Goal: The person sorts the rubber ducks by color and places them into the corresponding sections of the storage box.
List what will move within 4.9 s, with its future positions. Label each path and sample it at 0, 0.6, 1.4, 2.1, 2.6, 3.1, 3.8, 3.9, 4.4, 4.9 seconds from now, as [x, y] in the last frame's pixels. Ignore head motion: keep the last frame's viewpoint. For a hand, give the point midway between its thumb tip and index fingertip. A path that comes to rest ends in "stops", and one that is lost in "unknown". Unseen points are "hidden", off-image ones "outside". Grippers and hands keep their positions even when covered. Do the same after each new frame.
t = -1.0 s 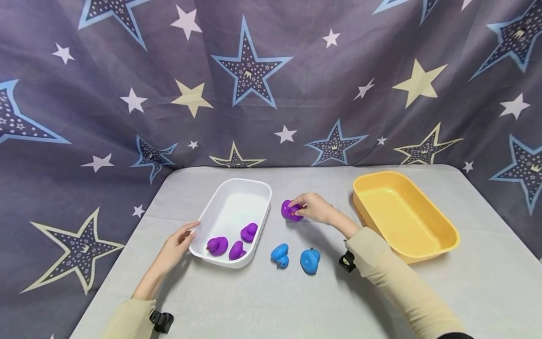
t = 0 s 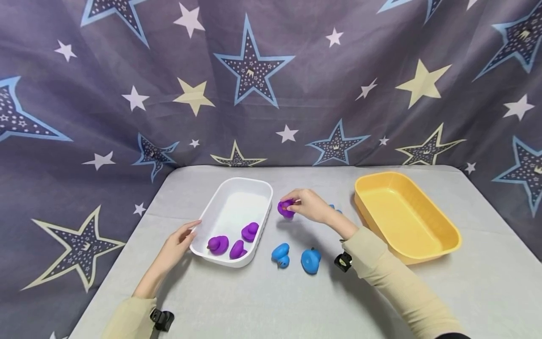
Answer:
purple rubber duck: [285, 209] [276, 206] [260, 207] [247, 212] [242, 216] [237, 217] stops
right hand: [279, 204] [269, 202] [253, 203] [239, 208] [234, 211] [229, 213] [241, 201] [245, 199] [263, 195] [274, 195]

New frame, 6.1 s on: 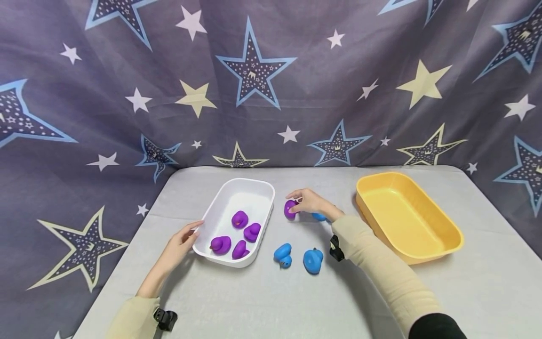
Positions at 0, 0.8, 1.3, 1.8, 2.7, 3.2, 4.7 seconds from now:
purple rubber duck: [291, 209] [292, 209] [292, 209] [291, 203] [282, 192] [275, 193] [259, 201]
right hand: [283, 204] [284, 207] [284, 208] [283, 202] [274, 191] [267, 192] [250, 201]

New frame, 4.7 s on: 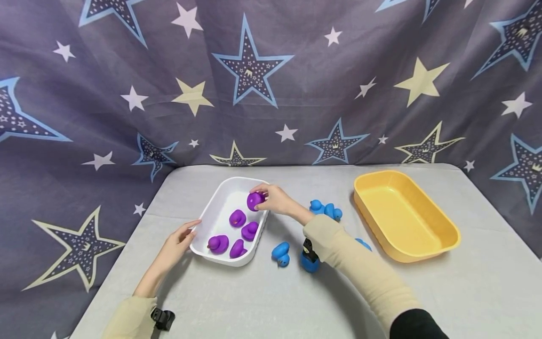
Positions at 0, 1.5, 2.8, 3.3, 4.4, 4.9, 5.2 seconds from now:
left hand: [194, 226] [194, 225] [222, 216] [250, 224] [283, 247] stops
right hand: [248, 200] [257, 197] [300, 198] [337, 198] [413, 200] [433, 201] [437, 206]

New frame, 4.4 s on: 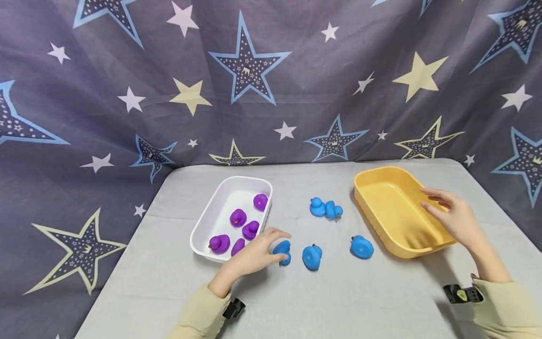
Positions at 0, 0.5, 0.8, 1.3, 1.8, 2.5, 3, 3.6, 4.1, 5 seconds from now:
blue rubber duck: [283, 251] [283, 251] [283, 251] [284, 252] [285, 253] [290, 243] [302, 233] [326, 224] [346, 222] [388, 223]
left hand: [284, 245] [285, 247] [285, 246] [285, 247] [284, 249] [290, 240] [302, 230] [324, 221] [345, 217] [385, 220]
right hand: [413, 196] [433, 197] [437, 202] [439, 206] [442, 211] stops

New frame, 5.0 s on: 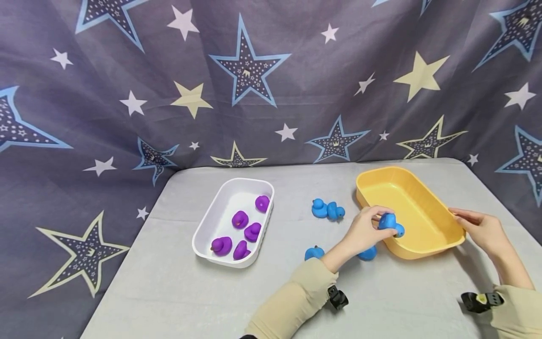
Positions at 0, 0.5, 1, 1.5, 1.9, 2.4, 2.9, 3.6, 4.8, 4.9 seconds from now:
blue rubber duck: [390, 224] [400, 224] [407, 226] [410, 228] [416, 238] stops
left hand: [388, 221] [399, 221] [406, 223] [408, 223] [403, 224] [375, 232] [345, 237] [323, 248] [317, 254] [317, 255]

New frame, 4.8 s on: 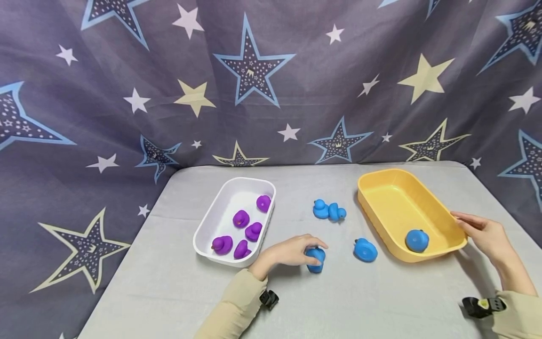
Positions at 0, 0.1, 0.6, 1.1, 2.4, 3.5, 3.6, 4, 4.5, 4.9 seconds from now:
blue rubber duck: [315, 260] [315, 260] [315, 260] [315, 260] [335, 243] [361, 232] [365, 231] [376, 225] [386, 222] [394, 221]
left hand: [318, 255] [318, 255] [318, 259] [316, 260] [337, 242] [362, 230] [365, 229] [377, 227] [387, 225] [394, 225]

